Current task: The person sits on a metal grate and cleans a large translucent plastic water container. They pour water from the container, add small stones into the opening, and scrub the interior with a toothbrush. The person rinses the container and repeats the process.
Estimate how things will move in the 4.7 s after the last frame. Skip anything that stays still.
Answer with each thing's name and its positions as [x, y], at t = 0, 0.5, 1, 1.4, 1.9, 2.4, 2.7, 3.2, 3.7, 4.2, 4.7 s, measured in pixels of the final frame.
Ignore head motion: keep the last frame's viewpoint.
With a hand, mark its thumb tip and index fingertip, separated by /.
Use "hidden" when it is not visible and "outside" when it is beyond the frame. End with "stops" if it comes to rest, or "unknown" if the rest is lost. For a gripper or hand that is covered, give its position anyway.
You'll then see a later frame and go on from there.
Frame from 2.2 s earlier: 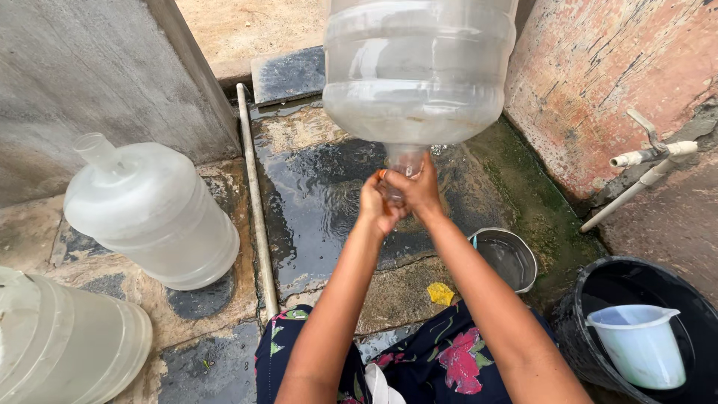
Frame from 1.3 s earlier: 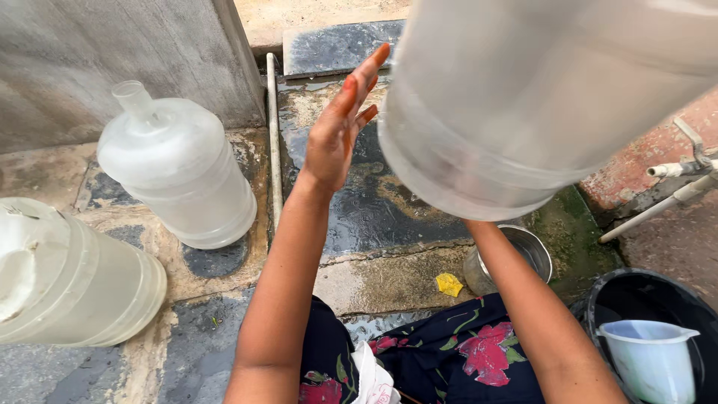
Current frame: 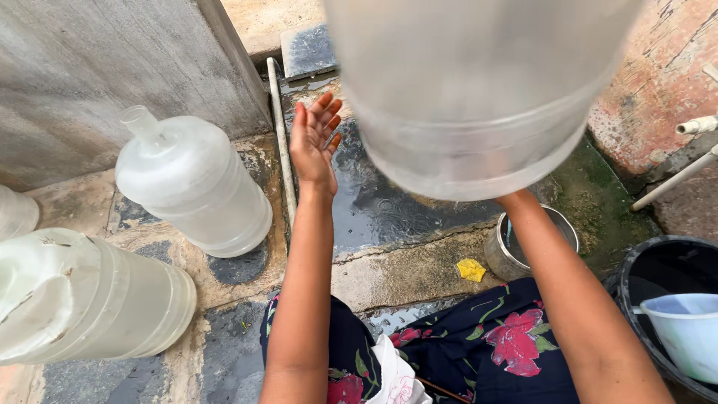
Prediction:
large translucent plastic water jug: [471, 79] [437, 81] [389, 100] [387, 107] [498, 126] [436, 139] [535, 131] [360, 133] [554, 123] [368, 132] [483, 131]
left hand: [295, 110]/[324, 91] [271, 105]/[315, 67] [275, 106]/[289, 76] [266, 105]/[298, 79] [270, 115]/[304, 85] [256, 122]/[307, 86] [315, 127]/[330, 83] [237, 142]/[246, 111] [304, 120]/[321, 86] [238, 132]/[236, 104] [349, 117]/[375, 99]
right hand: [451, 148]/[471, 115] [426, 166]/[445, 129] [429, 155]/[455, 118] [424, 160]/[449, 125] [440, 154]/[458, 128] [417, 174]/[434, 146] [433, 168]/[444, 143] [415, 179]/[428, 151] [445, 159]/[448, 141] [413, 178]/[432, 148] [468, 128]/[500, 99]

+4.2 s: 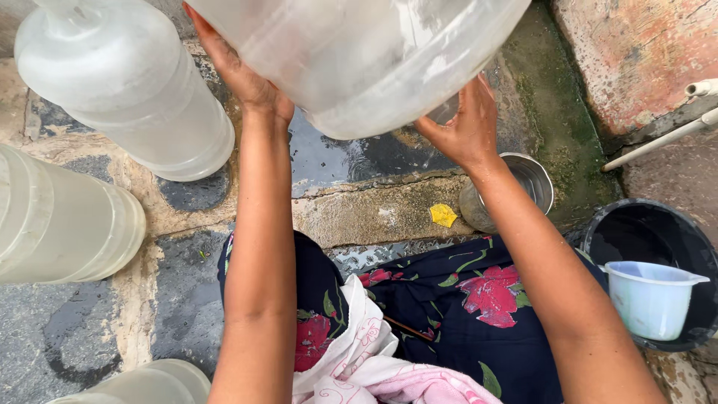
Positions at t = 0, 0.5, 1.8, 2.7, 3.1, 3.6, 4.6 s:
large translucent plastic water jug: [370, 50] [504, 61] outside outside outside outside [501, 1]
left hand: [209, 31]/outside [349, 26]/[382, 8] [404, 94]/[431, 90] [397, 103]/[426, 102] [400, 102]/[434, 102] [288, 15]/outside [252, 7]/outside
right hand: [415, 113]/[442, 79] [489, 56]/[530, 24] [439, 62]/[469, 39] [474, 46]/[505, 23] [439, 59]/[477, 24] [482, 64]/[515, 32] [457, 95]/[488, 51]

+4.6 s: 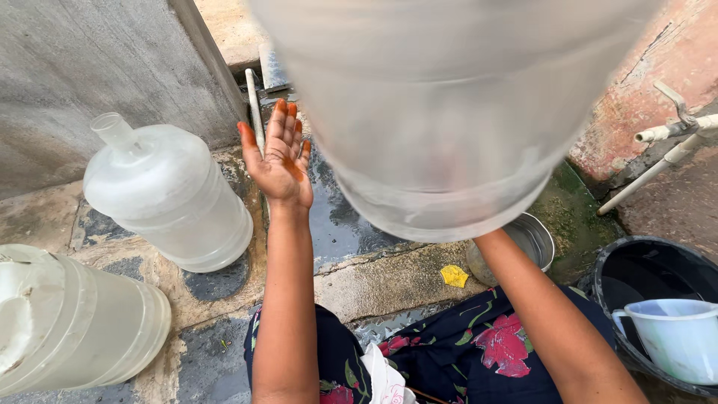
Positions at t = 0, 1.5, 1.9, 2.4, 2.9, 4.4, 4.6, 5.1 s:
large translucent plastic water jug: [443, 101] [436, 96] [376, 97] [420, 92] [358, 101] [351, 99] [408, 73] [397, 77]
left hand: [240, 130]/[271, 98] [250, 134]/[291, 94] [248, 145]/[271, 115] [223, 147]/[279, 93] [243, 150]/[268, 116] [242, 152]/[276, 128] [300, 171]/[330, 167] [368, 194]/[401, 200]
right hand: [421, 176]/[442, 137] [403, 184]/[419, 152] [407, 185]/[423, 157] [394, 185]/[414, 152] [393, 189]/[417, 152] [391, 188]/[415, 150] [402, 171]/[427, 135] [391, 187]/[416, 151]

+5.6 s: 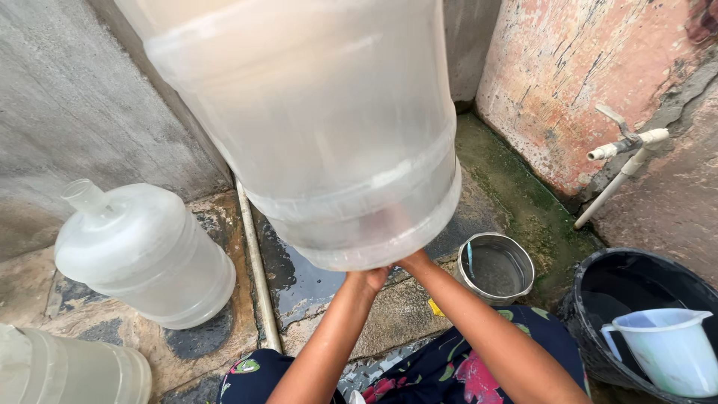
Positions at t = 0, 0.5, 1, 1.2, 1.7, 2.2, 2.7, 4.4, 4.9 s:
large translucent plastic water jug: [320, 118] [274, 120] [546, 139] outside hidden hidden hidden hidden hidden
left hand: [346, 214]/[380, 216] [346, 211]/[377, 217] [365, 204]/[382, 209] [434, 231]/[442, 213] unknown
right hand: [355, 225]/[372, 186] [361, 237]/[379, 204] [478, 196]/[499, 163] [661, 236]/[657, 200] outside unknown

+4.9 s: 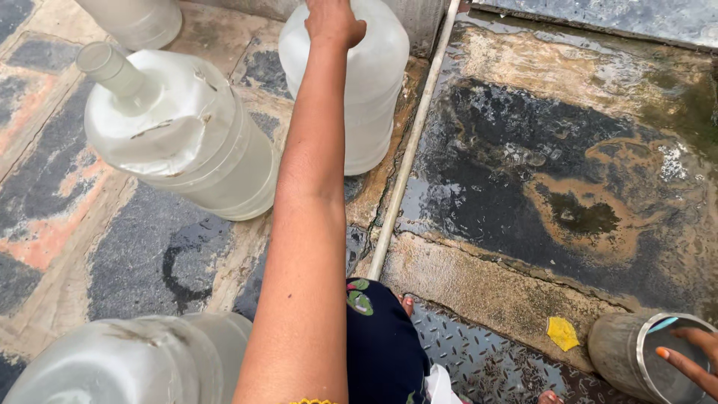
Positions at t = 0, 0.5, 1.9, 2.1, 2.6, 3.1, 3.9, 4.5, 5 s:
large translucent plastic water jug: [353, 90] [368, 93] [716, 293] [707, 267] [702, 241] [700, 227] [701, 221] [696, 244] [678, 272]
teal and purple toothbrush: [662, 324] [662, 324] [662, 324] [692, 311] [706, 359] stops
handful of small gray stones: hidden hidden hidden hidden hidden hidden hidden [612, 305] [654, 319]
left hand: [361, 24]/outside [370, 43]/[341, 36] [673, 339]/[709, 314] [660, 303]/[685, 275] [657, 281]/[673, 248] [651, 264]/[659, 229] [644, 263]/[652, 228] [652, 282]/[666, 247] [677, 290]/[709, 246]
right hand: [657, 366]/[631, 339] [655, 316]/[675, 298] [638, 287]/[647, 291] [683, 297]/[698, 317] [597, 296]/[599, 300] [617, 325]/[615, 328] [619, 289]/[648, 311] [636, 284]/[621, 278] [687, 315]/[680, 312]

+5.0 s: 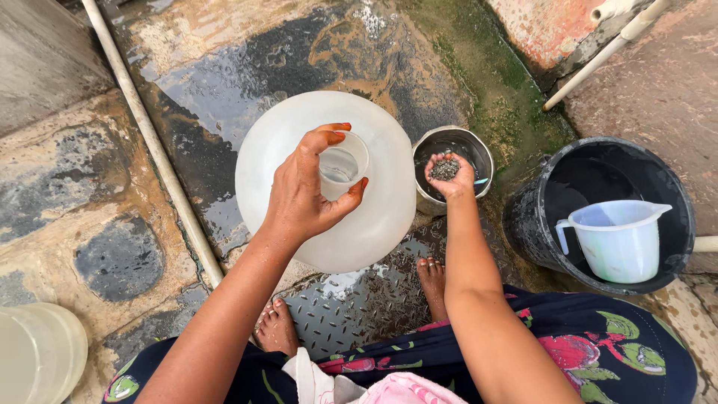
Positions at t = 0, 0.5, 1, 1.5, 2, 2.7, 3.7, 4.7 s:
large translucent plastic water jug: [325, 182] [343, 197] [359, 208] [358, 212] [358, 211] [300, 170] [299, 157] [314, 189]
handful of small gray stones: [445, 169] [465, 153] [490, 116] [495, 130] [499, 145] hidden hidden hidden
left hand: [363, 181]/[335, 141] [396, 174]/[374, 114] [454, 180]/[445, 124] [463, 180]/[451, 126] [465, 183]/[458, 125] [315, 177]/[309, 136] [311, 173]/[305, 134] [347, 176]/[329, 134]
right hand: [458, 150]/[453, 153] [482, 136]/[479, 135] [530, 78]/[516, 78] [553, 96]/[495, 106] [579, 89]/[510, 87] [416, 182]/[438, 172] [398, 174]/[393, 182] [448, 164]/[444, 157]

